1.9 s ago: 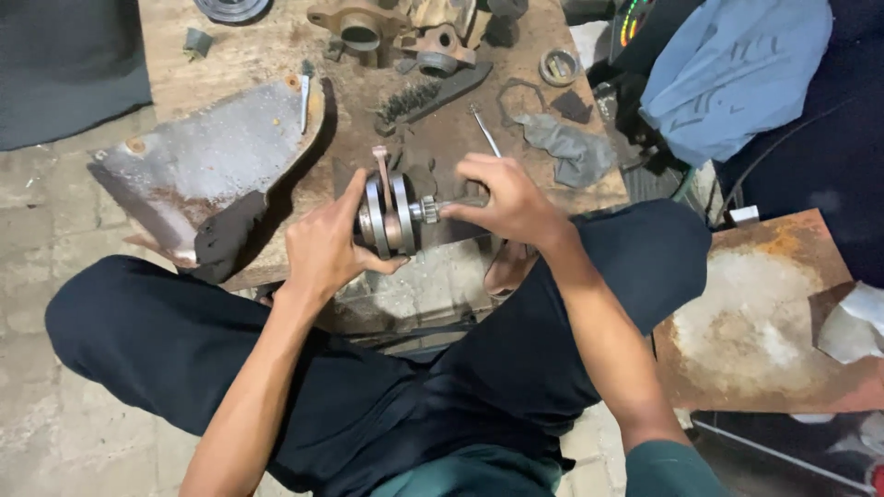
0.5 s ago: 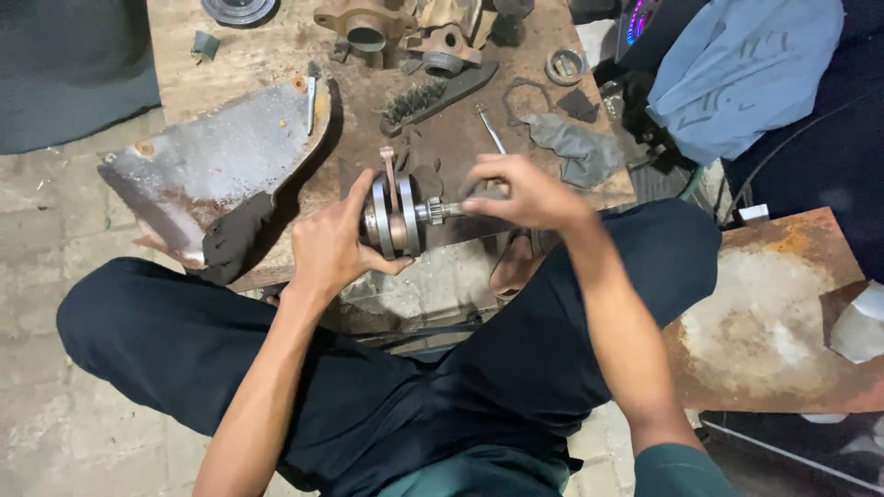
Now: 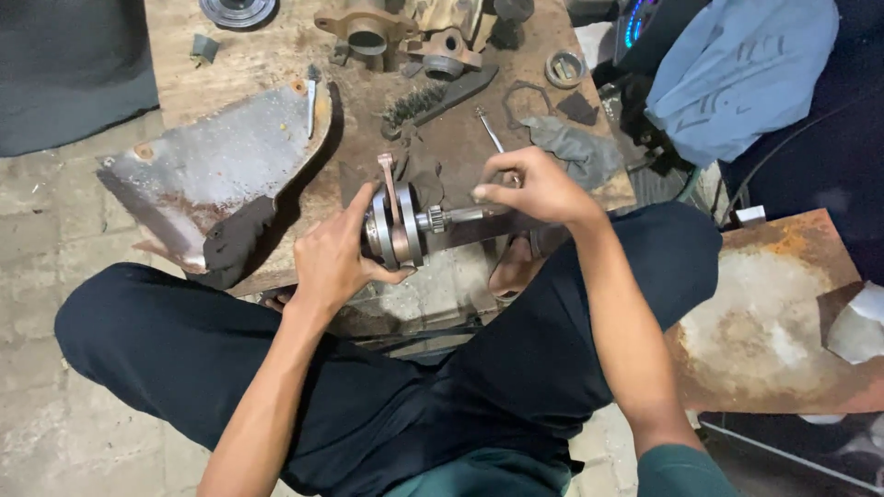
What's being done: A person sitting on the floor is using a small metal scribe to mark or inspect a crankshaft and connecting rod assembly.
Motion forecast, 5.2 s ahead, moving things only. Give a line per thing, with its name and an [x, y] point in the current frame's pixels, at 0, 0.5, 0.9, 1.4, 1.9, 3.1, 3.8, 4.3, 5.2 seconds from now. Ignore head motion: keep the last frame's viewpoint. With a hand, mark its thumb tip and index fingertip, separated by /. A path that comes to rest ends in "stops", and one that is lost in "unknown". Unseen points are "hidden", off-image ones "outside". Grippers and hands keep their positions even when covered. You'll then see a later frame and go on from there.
small piece of sandpaper: [482, 193] [494, 190] [483, 209] [453, 217] [463, 211] [463, 221] [457, 233] [466, 217] [455, 224]
left hand: [408, 271]/[369, 184] [407, 274]/[368, 190] [406, 282]/[369, 193] [409, 287]/[373, 191] [405, 289]/[375, 197] [404, 284]/[379, 194] [404, 291]/[389, 195] [400, 293]/[379, 191] [404, 292]/[383, 190]
right hand: [484, 190]/[481, 189] [506, 176]/[500, 191] [487, 209]/[499, 213] [463, 220]/[458, 212] [478, 215]/[478, 213] [481, 222]/[458, 215] [472, 239]/[463, 236] [480, 228]/[473, 224] [467, 238]/[472, 233]

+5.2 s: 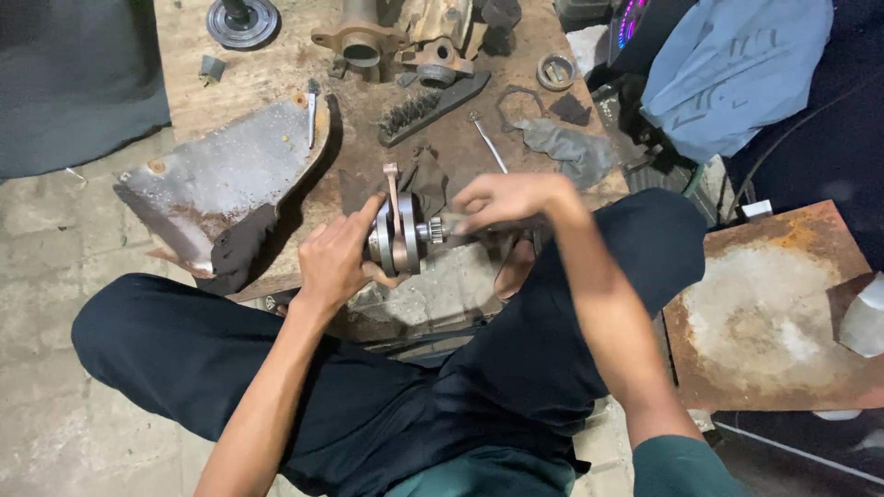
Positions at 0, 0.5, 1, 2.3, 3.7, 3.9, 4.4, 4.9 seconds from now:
small piece of sandpaper: [452, 222] [451, 221] [471, 217] [480, 185] [457, 208] [465, 209] [450, 206] [451, 214]
right hand: [463, 236]/[469, 231] [463, 233]/[463, 239] [481, 229]/[494, 244] [491, 195]/[487, 149] [466, 219]/[468, 223] [482, 219]/[481, 220] [461, 217]/[464, 218] [467, 224]/[462, 210]

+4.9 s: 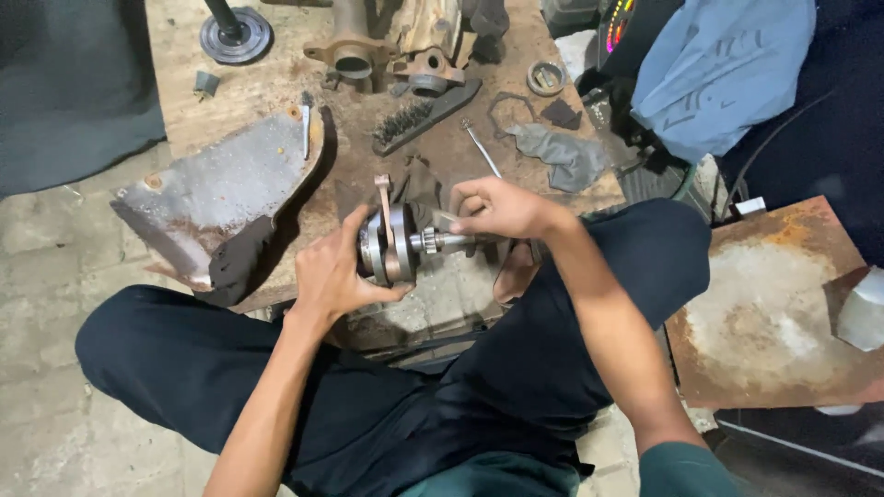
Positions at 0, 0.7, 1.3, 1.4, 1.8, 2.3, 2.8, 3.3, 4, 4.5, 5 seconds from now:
small piece of sandpaper: [443, 220] [448, 237] [460, 224] [442, 222] [480, 185] [463, 225] [462, 213] [453, 214] [452, 244] [519, 184] [460, 225]
right hand: [460, 230]/[454, 216] [462, 240]/[432, 213] [470, 235]/[445, 200] [457, 230]/[438, 202] [494, 182]/[493, 173] [472, 227]/[473, 214] [466, 219]/[461, 191] [463, 216]/[461, 190] [456, 244]/[435, 224] [538, 186]/[530, 164] [478, 216]/[466, 209]

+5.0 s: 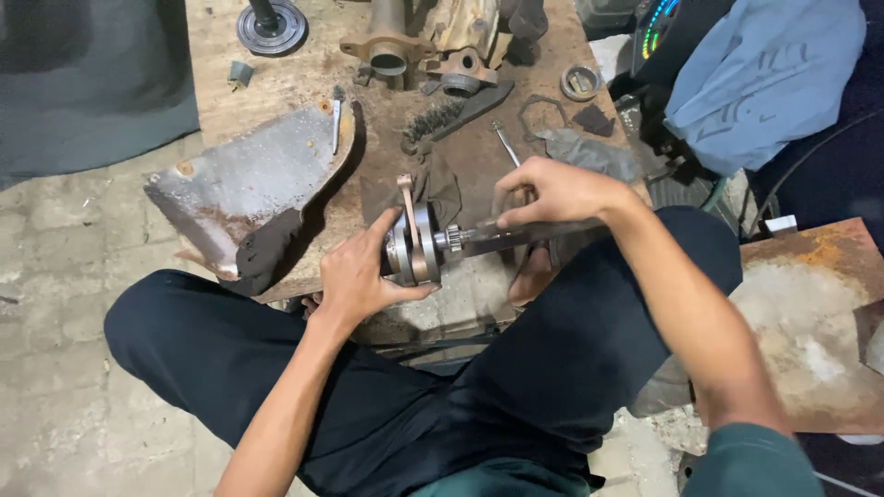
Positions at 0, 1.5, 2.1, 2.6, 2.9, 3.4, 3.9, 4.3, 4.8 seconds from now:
small piece of sandpaper: [488, 226] [485, 223] [473, 227] [477, 225] [480, 222] [469, 231] [473, 226] [478, 221] [470, 221]
right hand: [507, 218]/[495, 211] [498, 223]/[498, 216] [493, 223]/[503, 215] [494, 223]/[504, 215] [496, 224]/[506, 215] [491, 228]/[479, 220] [494, 223]/[507, 213] [494, 224]/[511, 211] [484, 225]/[502, 214]

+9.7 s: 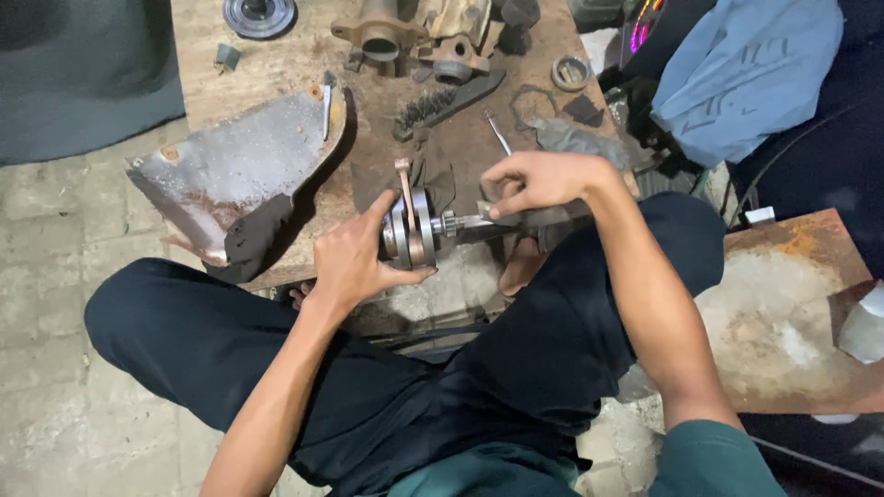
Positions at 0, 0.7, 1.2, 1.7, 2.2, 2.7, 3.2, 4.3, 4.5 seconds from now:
small piece of sandpaper: [486, 210] [482, 213] [462, 219] [549, 144] [499, 211] [474, 220] [473, 213] [470, 213] [489, 207]
right hand: [495, 214]/[492, 208] [491, 217]/[507, 208] [474, 220]/[481, 212] [548, 144]/[549, 118] [506, 220]/[501, 197] [478, 233]/[466, 217] [474, 240]/[472, 223] [461, 244]/[457, 228] [481, 227]/[479, 212]

